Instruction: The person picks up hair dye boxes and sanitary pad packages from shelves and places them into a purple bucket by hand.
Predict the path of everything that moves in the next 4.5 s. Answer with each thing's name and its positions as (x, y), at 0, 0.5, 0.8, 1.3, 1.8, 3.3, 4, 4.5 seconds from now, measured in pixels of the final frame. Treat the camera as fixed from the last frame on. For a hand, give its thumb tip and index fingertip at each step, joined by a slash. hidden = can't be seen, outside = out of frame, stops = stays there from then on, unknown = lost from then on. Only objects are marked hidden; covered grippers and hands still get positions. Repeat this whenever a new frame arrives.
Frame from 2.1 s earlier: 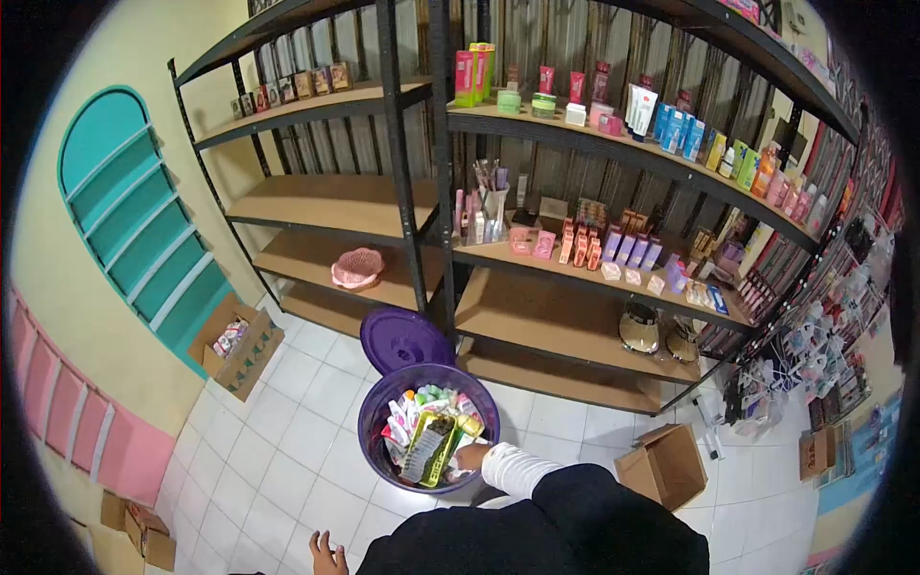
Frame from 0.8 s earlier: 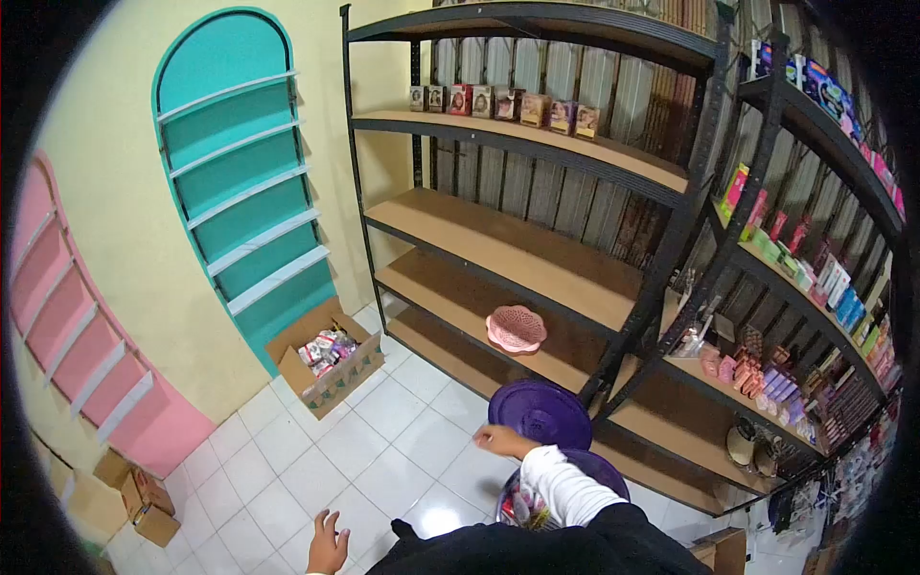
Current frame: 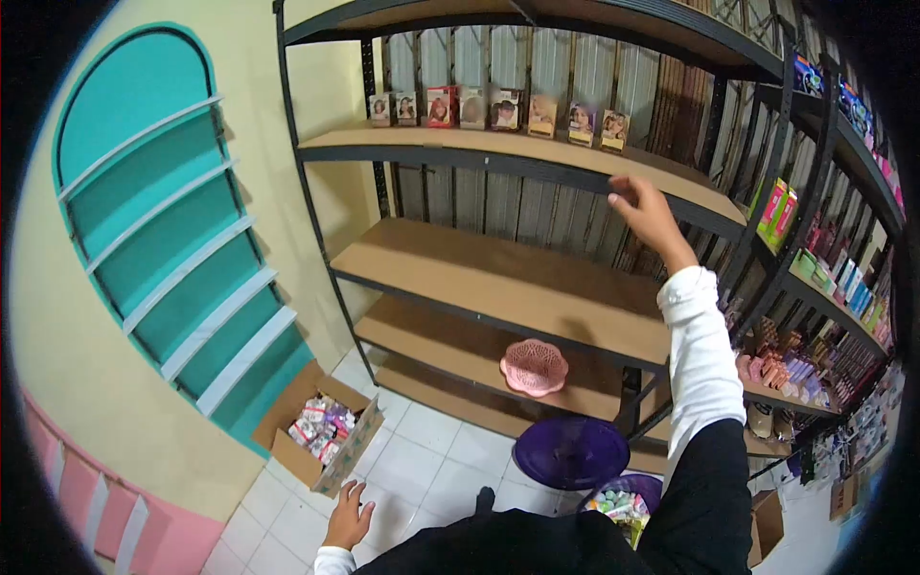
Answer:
brown and gold hair dye box: (614, 131) (614, 131) (614, 131) (614, 131) (614, 131) (614, 131) (612, 131) (640, 137)
left hand: (373, 506)/(363, 486) (398, 411)/(391, 395) (414, 385)/(415, 368) (414, 428)/(425, 411) (456, 470)/(470, 456) (479, 354)/(485, 326) (572, 159)/(576, 129) (583, 111)/(590, 92)
right hand: (615, 197)/(616, 182) (617, 114)/(623, 100) (651, 152)/(656, 136) (722, 297)/(735, 276) (816, 461)/(832, 434) (702, 272)/(706, 241) (622, 127)/(620, 107) (651, 139)/(656, 124)

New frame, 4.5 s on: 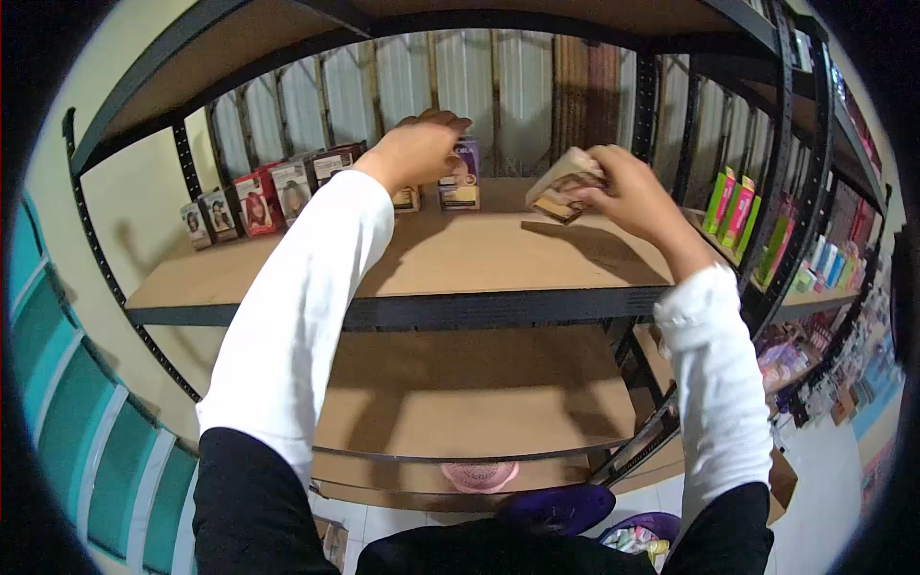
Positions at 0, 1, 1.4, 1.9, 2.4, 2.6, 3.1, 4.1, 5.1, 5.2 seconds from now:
brown and gold hair dye box: (563, 187) (719, 542) outside outside (630, 563) (624, 547) (613, 539) hidden hidden hidden
purple hair dye box: (459, 175) (676, 499) (662, 569) outside (621, 563) (615, 547) (604, 539) hidden hidden hidden
purple hair dye box: hidden (510, 197) (510, 197) (510, 197) (510, 197) (510, 197) (510, 197) (510, 197) (460, 166) (461, 166)
left hand: (457, 163)/(463, 124) (700, 513)/(719, 487) (684, 565)/(690, 556) (628, 549)/(628, 543) (604, 561)/(603, 554) (594, 560)/(593, 553) (586, 556)/(585, 549) (618, 478)/(629, 451) (455, 158)/(464, 128) (456, 159)/(462, 138)
right hand: (588, 191)/(591, 160) (732, 543)/(740, 515) outside/(686, 569) outside (644, 557)/(642, 556) (637, 541)/(635, 540) (625, 538)/(631, 539) (653, 532)/(650, 527) (684, 471)/(681, 463) (686, 471)/(683, 463)

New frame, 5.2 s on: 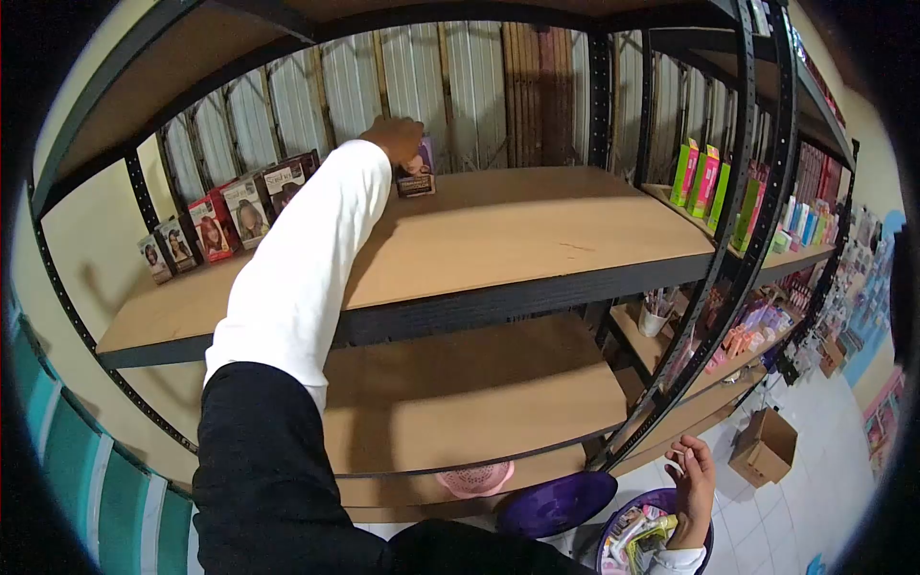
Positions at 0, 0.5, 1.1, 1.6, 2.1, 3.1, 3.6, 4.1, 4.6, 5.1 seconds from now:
purple hair dye box: (415, 165) (619, 227) (708, 385) (727, 415) (760, 492) (607, 544) (603, 557) (598, 556) (609, 556) (609, 556)
peach hair dye box: (348, 181) (348, 181) (348, 181) (376, 168) (745, 462) (613, 547) (618, 569) (614, 569) (619, 561) hidden
left hand: (410, 158)/(414, 135) (594, 218)/(620, 183) (398, 150)/(410, 113) (369, 148)/(383, 119) (753, 453)/(764, 439) (572, 554)/(567, 553) (577, 556)/(573, 554) (567, 558)/(564, 555) (579, 549)/(578, 543) (616, 459)/(627, 432)
right hand: (689, 448)/(685, 440) (693, 381)/(734, 335) (693, 411)/(724, 379) (714, 434)/(740, 408) (769, 500)/(767, 480) (604, 550)/(614, 542) (604, 562)/(610, 556) (595, 562)/(607, 555) (609, 563)/(621, 559) (646, 500)/(649, 493)

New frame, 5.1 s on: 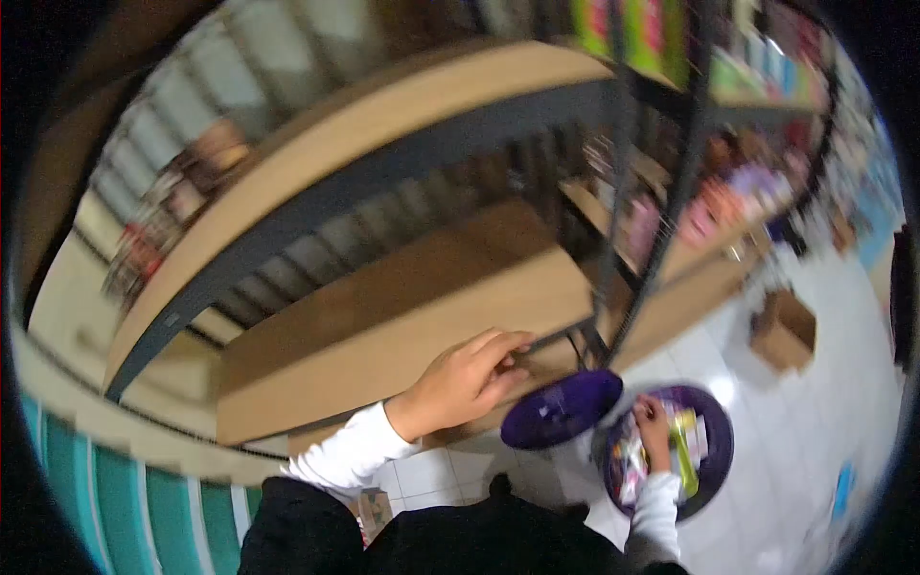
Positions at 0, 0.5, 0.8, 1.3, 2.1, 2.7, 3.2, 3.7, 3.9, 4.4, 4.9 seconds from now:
peach hair dye box: (221, 147) (221, 147) (231, 144) (236, 110) (369, 313) (504, 299) (584, 335) (712, 456) (709, 467) (648, 469) (631, 467)
maroon Sasha hair dye box: (183, 194) (183, 194) (183, 194) (183, 194) (183, 194) (179, 195) (180, 127) (710, 406) (708, 432) (638, 468) (622, 469)
left hand: (519, 380)/(529, 341) (184, 151)/(179, 124) (234, 133)/(236, 127) (217, 86)/(227, 74) (256, 273)/(266, 163) (157, 193)/(163, 165) (153, 137)/(152, 103) (713, 421)/(733, 391) (715, 429)/(724, 410) (597, 463)/(598, 453) (580, 482)/(580, 472)
right hand: (634, 407)/(638, 398) (611, 364)/(613, 349) (626, 387)/(629, 372) (657, 381)/(664, 362) (447, 351)/(509, 259) (494, 344)/(554, 279) (561, 375)/(627, 309) (715, 478)/(722, 433) (708, 476)/(712, 454) (648, 473)/(650, 470) (632, 473)/(640, 466)

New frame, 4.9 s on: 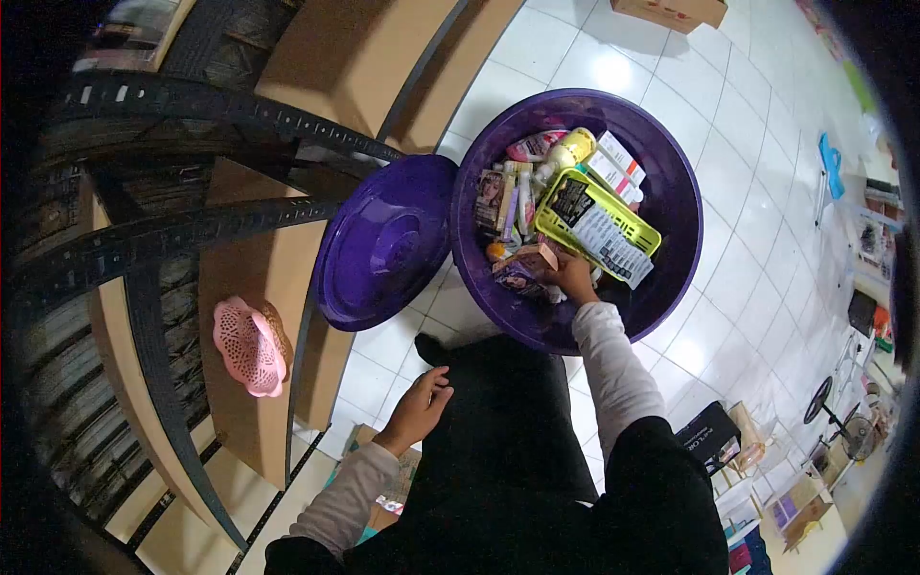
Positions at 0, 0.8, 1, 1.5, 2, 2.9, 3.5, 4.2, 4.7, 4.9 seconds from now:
peach hair dye box: (539, 264) (562, 277) (565, 280) hidden hidden hidden hidden hidden hidden hidden
maroon Sasha hair dye box: (528, 273) (554, 286) (558, 290) hidden hidden hidden hidden hidden hidden hidden
left hand: (449, 392)/(443, 368) (438, 411)/(433, 385) (416, 424)/(409, 395) (200, 557)/(170, 530) unknown
right hand: (546, 274)/(552, 255) (572, 280)/(584, 261) (569, 291)/(582, 280) (439, 383)/(441, 353) (350, 368)/(347, 345) unknown

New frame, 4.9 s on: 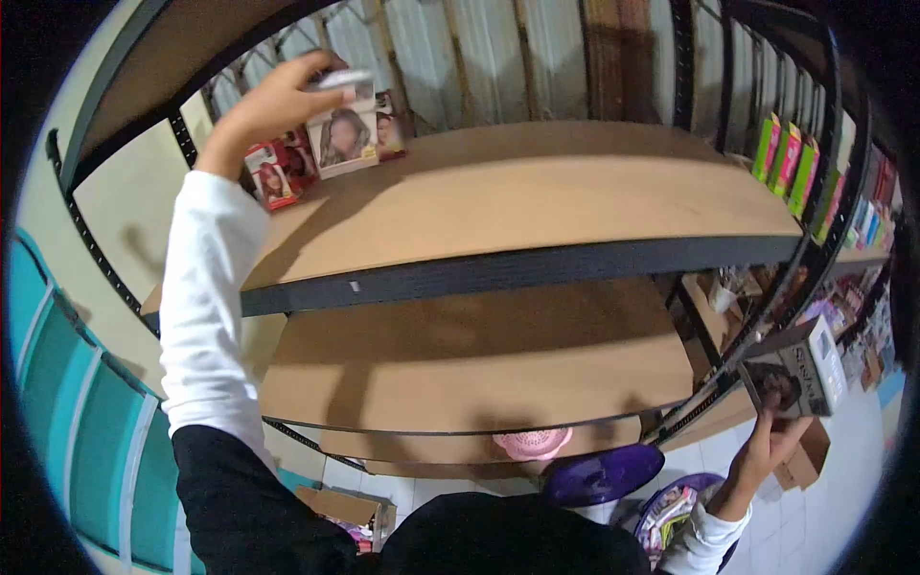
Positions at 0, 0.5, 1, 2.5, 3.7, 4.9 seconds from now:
gray Sasha hair dye box: (789, 372) (783, 444) (738, 536) (660, 543) hidden hidden
gray Sasha hair dye box: (344, 125) (766, 408) (733, 519) (658, 536) hidden hidden
maroon Sasha hair dye box: (387, 126) (387, 126) hidden hidden (378, 130) (671, 173)
left hand: (347, 101)/(344, 72) (769, 414)/(785, 382) (748, 489)/(751, 477) (653, 513)/(656, 503) (377, 114)/(384, 73) (691, 175)/(764, 114)
right hand: (772, 398)/(797, 379) (764, 465)/(778, 432) (735, 538)/(742, 527) (662, 539)/(675, 533) (730, 446)/(732, 434) (759, 453)/(770, 429)

